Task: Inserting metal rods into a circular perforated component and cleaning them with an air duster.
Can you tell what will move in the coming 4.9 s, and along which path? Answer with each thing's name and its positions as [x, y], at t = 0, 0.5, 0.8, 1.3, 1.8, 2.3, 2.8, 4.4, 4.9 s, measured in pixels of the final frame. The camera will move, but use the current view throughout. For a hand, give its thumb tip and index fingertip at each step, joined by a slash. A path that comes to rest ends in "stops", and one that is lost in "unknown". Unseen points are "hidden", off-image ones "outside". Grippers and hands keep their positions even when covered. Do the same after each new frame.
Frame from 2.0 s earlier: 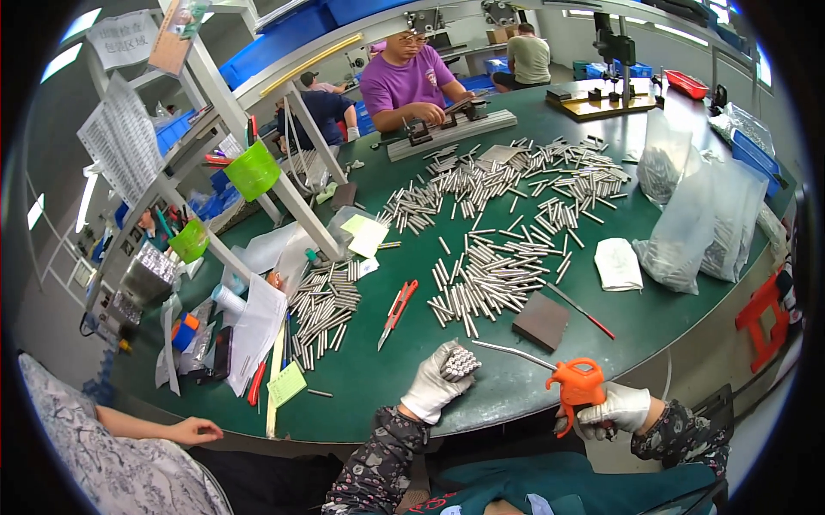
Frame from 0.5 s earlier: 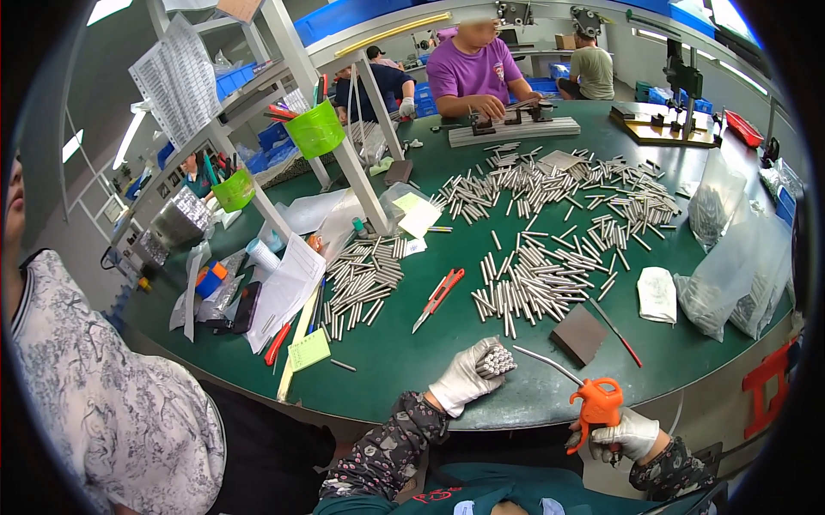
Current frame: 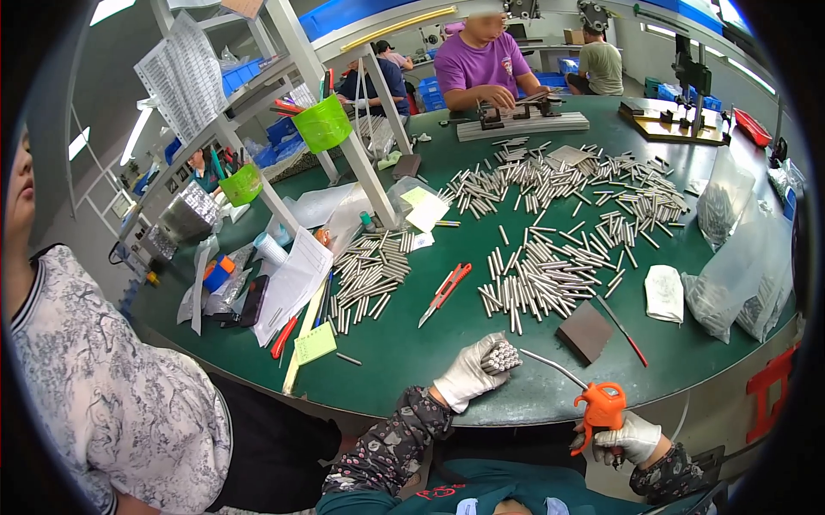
bundle of metal rods: [501, 358] [500, 357] [500, 358] [499, 359] [498, 359] [491, 364] [471, 468] [481, 463] [480, 463]
orange air duster gun: [602, 407] [603, 408] [601, 410] [600, 413] [601, 417] [600, 424] [599, 460] [574, 457] [574, 459]
left hand: [511, 379]/[510, 337] [511, 378]/[510, 337] [508, 378]/[509, 341] [507, 381]/[507, 336] [507, 381]/[505, 337] [502, 380]/[501, 341] [475, 470]/[481, 447] [482, 471]/[487, 454] [482, 472]/[487, 454]
right hand: [594, 443]/[583, 431] [594, 441]/[584, 430] [593, 442]/[582, 431] [594, 444]/[581, 435] [594, 451]/[584, 438] [595, 456]/[583, 442] [598, 477]/[594, 465] [577, 471]/[589, 462] [580, 471]/[593, 462]

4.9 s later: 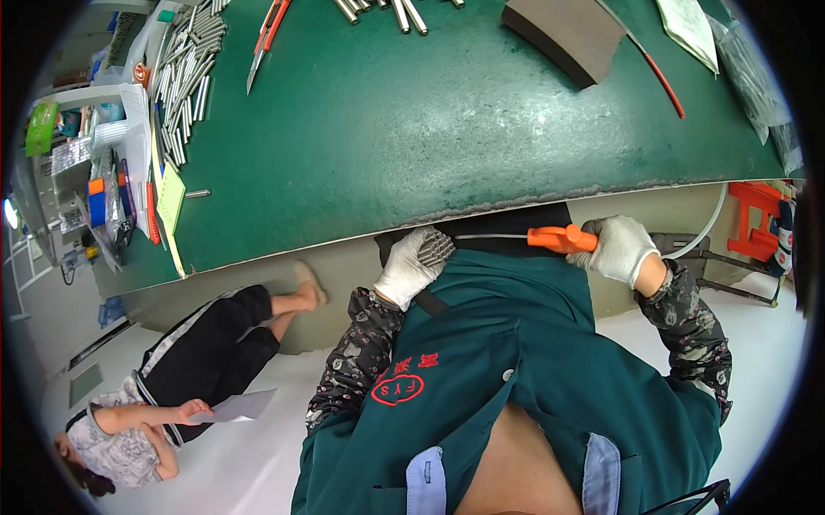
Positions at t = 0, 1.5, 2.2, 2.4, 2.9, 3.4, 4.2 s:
bundle of metal rods: [436, 248] [430, 254] [432, 238] [435, 238] [429, 238] [425, 240] [419, 242]
orange air duster gun: [562, 239] [551, 252] [552, 240] [550, 253] [543, 246] [558, 237] outside
right hand: [573, 262]/[588, 246] [563, 276]/[579, 258] [558, 272]/[571, 248] [562, 282]/[572, 258] [558, 271]/[573, 248] [565, 271]/[575, 249] [668, 17]/outside

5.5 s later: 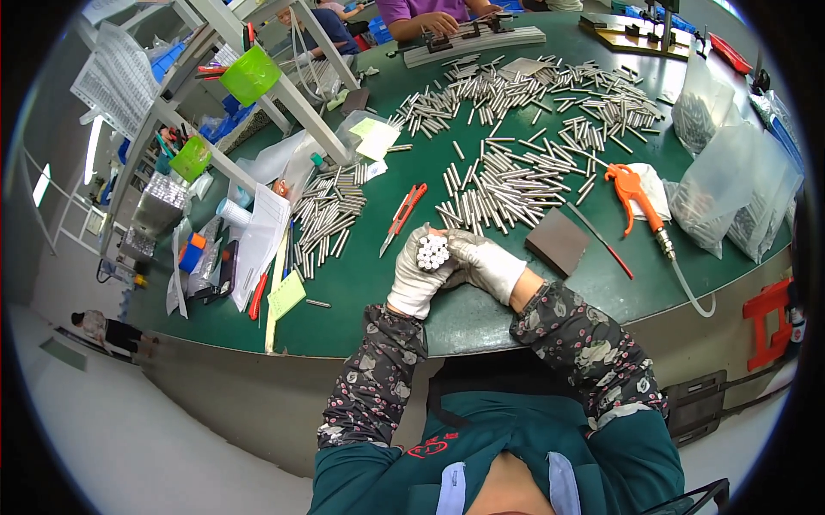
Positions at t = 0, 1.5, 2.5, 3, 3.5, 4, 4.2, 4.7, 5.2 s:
bundle of metal rods: [433, 252] [433, 251] [459, 231] [442, 239] [439, 246] stops
brown sanding block: [557, 242] [557, 242] [557, 242] [557, 242] [557, 242] [557, 242] [557, 242] [471, 270] [510, 190]
left hand: [456, 264]/[431, 228] [452, 265]/[431, 226] [479, 250]/[466, 221] [466, 258]/[453, 225] [461, 265]/[446, 229] [462, 265]/[450, 229] [463, 263]/[447, 224] [459, 263]/[447, 232] [465, 267]/[452, 227]
right hand: [447, 243]/[430, 238] [450, 236]/[433, 240] [469, 235]/[469, 215] [462, 249]/[461, 242] [460, 255]/[459, 245] [486, 240]/[491, 208] [539, 260]/[557, 200] [487, 302]/[467, 248] [510, 234]/[494, 181]

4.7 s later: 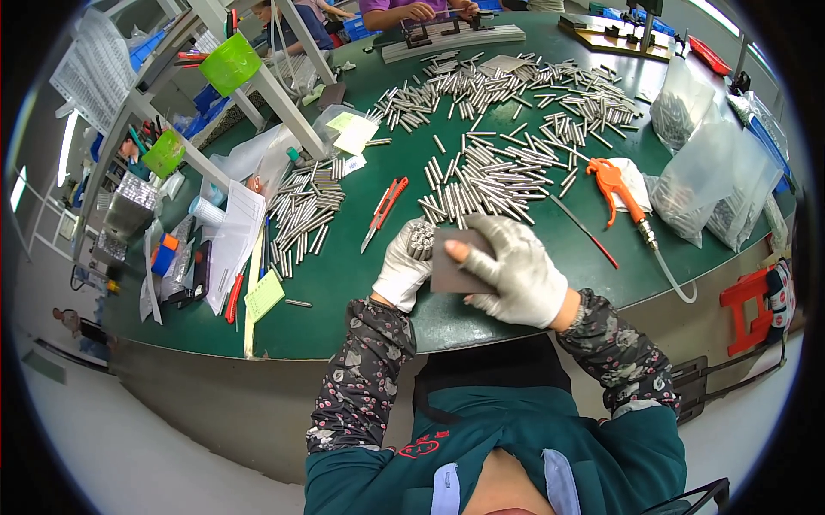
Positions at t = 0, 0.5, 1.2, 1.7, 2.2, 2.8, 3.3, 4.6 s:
bundle of metal rods: [421, 241] [429, 241] [422, 246] [430, 250] [438, 254] [433, 249] [428, 248] [425, 257]
brown sanding block: [463, 261] [501, 181] [455, 256] [440, 258] [459, 216] [548, 204] stops
left hand: [445, 256]/[432, 225] [451, 260]/[437, 221] [454, 265]/[441, 224] [453, 265]/[444, 224] [453, 269]/[448, 230] [448, 270]/[440, 232] [449, 269]/[437, 235] [450, 271]/[444, 232]
right hand: [477, 294]/[457, 240] [497, 226]/[483, 173] [490, 261]/[464, 217] [475, 260]/[450, 222] [478, 241]/[460, 200] [499, 262]/[495, 209] [465, 302]/[449, 247] [441, 245]/[435, 234]

